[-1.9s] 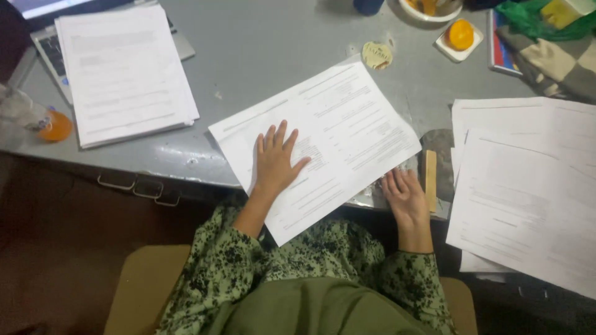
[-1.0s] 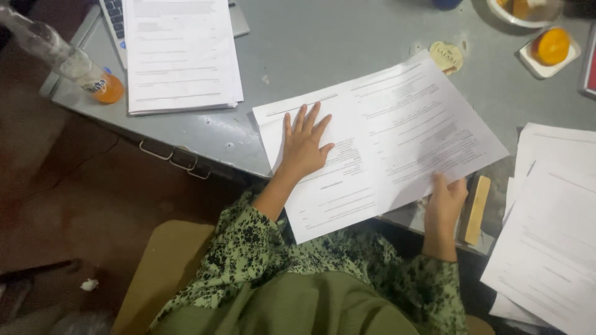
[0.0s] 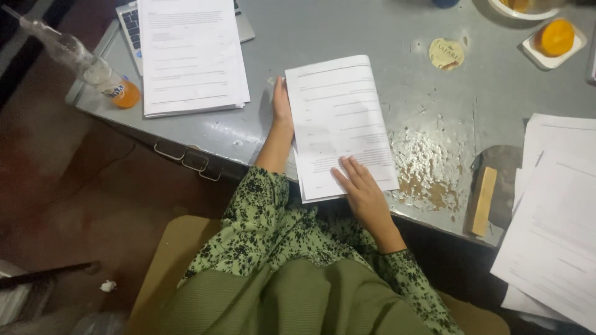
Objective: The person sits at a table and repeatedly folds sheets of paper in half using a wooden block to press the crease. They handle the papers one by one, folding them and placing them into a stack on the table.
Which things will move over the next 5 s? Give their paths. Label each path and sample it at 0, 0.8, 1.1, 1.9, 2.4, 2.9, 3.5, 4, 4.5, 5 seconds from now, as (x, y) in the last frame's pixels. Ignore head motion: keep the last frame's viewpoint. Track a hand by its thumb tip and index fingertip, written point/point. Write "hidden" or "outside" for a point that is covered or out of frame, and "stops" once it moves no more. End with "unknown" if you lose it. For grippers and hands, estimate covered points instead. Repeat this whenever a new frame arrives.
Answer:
white printed paper sheet: (340, 128) (344, 127) (341, 128) (341, 127) (342, 129) (340, 130) (339, 131) (336, 127) (348, 117) (349, 114)
left hand: (283, 75)/(299, 69) (286, 178)/(293, 201) (300, 190)/(303, 190) (298, 186)/(301, 186) (308, 186)/(303, 186) (307, 185)/(303, 186) (302, 183)/(299, 182) (279, 159)/(275, 158) (276, 119)/(270, 116) (282, 126)/(273, 125)
right hand: (345, 187)/(332, 170) (339, 196)/(329, 175) (337, 197)/(326, 180) (337, 197)/(327, 180) (335, 200)/(328, 178) (333, 201)/(325, 183) (341, 191)/(343, 165) (360, 181)/(354, 165) (347, 178)/(346, 159) (344, 180)/(345, 158)

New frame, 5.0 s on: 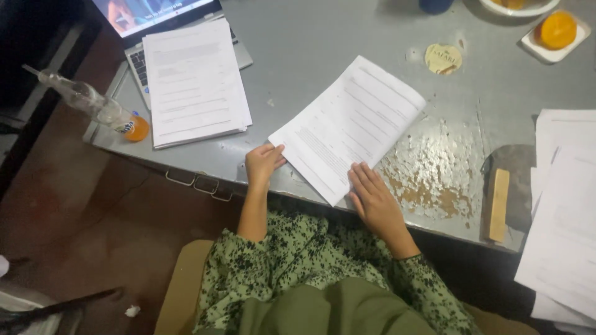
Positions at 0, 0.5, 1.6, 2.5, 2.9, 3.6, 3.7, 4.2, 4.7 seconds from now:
wooden block: (499, 205) (499, 205) (499, 205) (499, 205) (497, 195) (394, 175) (416, 158) (395, 173) (433, 144)
left hand: (284, 146)/(275, 145) (285, 146)/(272, 139) (283, 141)/(273, 140) (343, 181)/(351, 162) (347, 184)/(353, 162) (353, 191)/(347, 156) (353, 191)/(349, 160) (350, 192)/(350, 163) (330, 177)/(342, 159)
right hand: (348, 194)/(348, 173) (344, 196)/(346, 174) (344, 198)/(345, 174) (347, 195)/(344, 174) (479, 197)/(499, 180) (384, 172)/(374, 154) (400, 153)/(390, 137) (385, 167)/(376, 154) (414, 146)/(417, 130)

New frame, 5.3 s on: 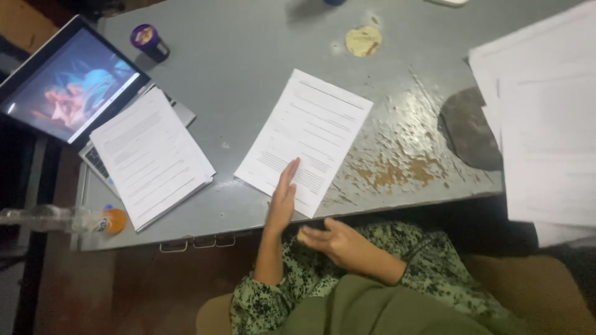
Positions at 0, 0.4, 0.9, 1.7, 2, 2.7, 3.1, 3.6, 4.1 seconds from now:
white printed paper sheet: (305, 141) (301, 147) (297, 145) (298, 147) (298, 149) (304, 148) (310, 141) (313, 143) (318, 146)
wooden block: (321, 244) (308, 199) (259, 143) (301, 121) (350, 85) (300, 180) (276, 157) (253, 163) (277, 101)
left hand: (294, 189)/(295, 164) (300, 205)/(282, 190) (302, 206)/(280, 194) (301, 204)/(280, 194) (301, 205)/(281, 192) (311, 221)/(295, 208) (320, 216)/(304, 208) (302, 217)/(297, 209) (330, 229)/(305, 205)
right hand: (319, 244)/(302, 237) (310, 199)/(293, 190) (256, 145)/(255, 139) (296, 121)/(300, 130) (345, 89)/(338, 78) (284, 200)/(281, 198) (262, 171)/(257, 167) (250, 167)/(249, 164) (270, 108)/(272, 105)

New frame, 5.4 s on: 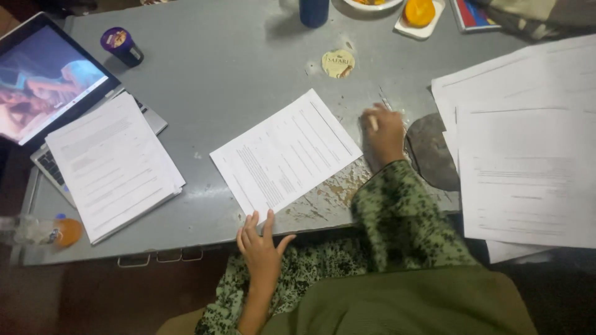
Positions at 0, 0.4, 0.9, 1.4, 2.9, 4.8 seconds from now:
white printed paper sheet: (286, 155) (286, 178) (297, 166) (289, 162) (267, 175) hidden
wooden block: (376, 126) (399, 130) stops
white printed paper sheet: (529, 179) (529, 179) (529, 179) (529, 179) hidden (567, 177)
left hand: (293, 236)/(271, 212) (266, 234)/(240, 221) (275, 194)/(262, 175) (338, 206)/(329, 201) (225, 231)/(236, 237) unknown
right hand: (363, 118)/(361, 115) (371, 151)/(368, 139) (364, 190)/(367, 173) (361, 201)/(366, 173) (347, 202)/(348, 196) (513, 226)/(517, 189)

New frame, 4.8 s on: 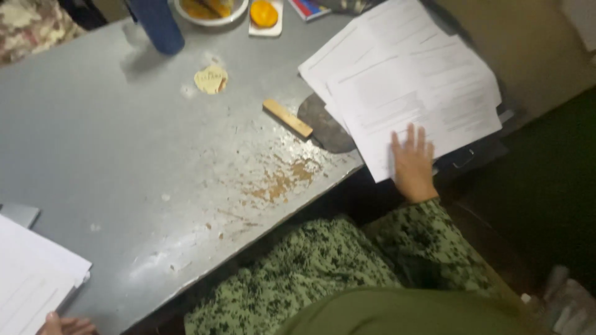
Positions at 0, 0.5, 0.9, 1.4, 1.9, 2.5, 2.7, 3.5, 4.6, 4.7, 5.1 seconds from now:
wooden block: (287, 118) (287, 118) (287, 118) (287, 118) (284, 121) (298, 112) (311, 102) (314, 110) stops
white printed paper sheet: (417, 107) (418, 97) (381, 78) (169, 261) (164, 218) (158, 205) (158, 204) (176, 188) (188, 201) stops
right hand: (403, 160)/(393, 130) (414, 144)/(402, 129) (402, 146)/(382, 127) (251, 278)/(247, 290) (292, 158)/(283, 148) (310, 128)/(300, 119) (309, 128)/(307, 115) (300, 142)/(294, 125) (265, 237)/(246, 212) (265, 236)/(248, 219) (266, 234)/(258, 230)

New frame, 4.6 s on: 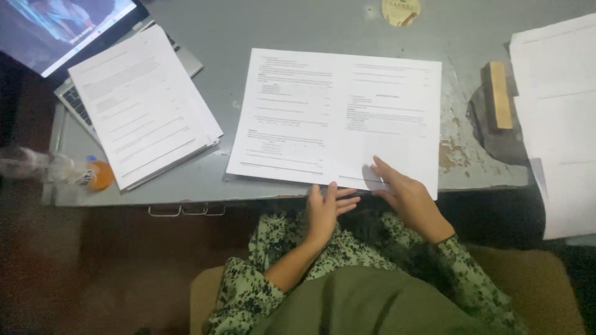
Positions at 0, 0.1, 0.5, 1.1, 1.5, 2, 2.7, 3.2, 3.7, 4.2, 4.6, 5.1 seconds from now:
white printed paper sheet: (335, 121) (335, 120) (337, 122) (342, 117) (347, 109) (346, 104) (344, 106) (343, 107) (343, 106) (345, 107) stops
left hand: (333, 183)/(326, 176) (333, 184)/(328, 177) (335, 185)/(339, 188) (322, 190)/(332, 190) (334, 195)/(331, 185) (347, 195)/(340, 176) stops
right hand: (372, 193)/(369, 161) (374, 192)/(368, 168) (377, 191)/(372, 183) (373, 187)/(374, 184) (375, 182)/(368, 173) (371, 169)/(365, 164) (366, 175)/(359, 170) (367, 177)/(357, 171) (372, 175)/(359, 171) (373, 176)/(359, 172) (371, 175)/(360, 172) (371, 180)/(363, 169)

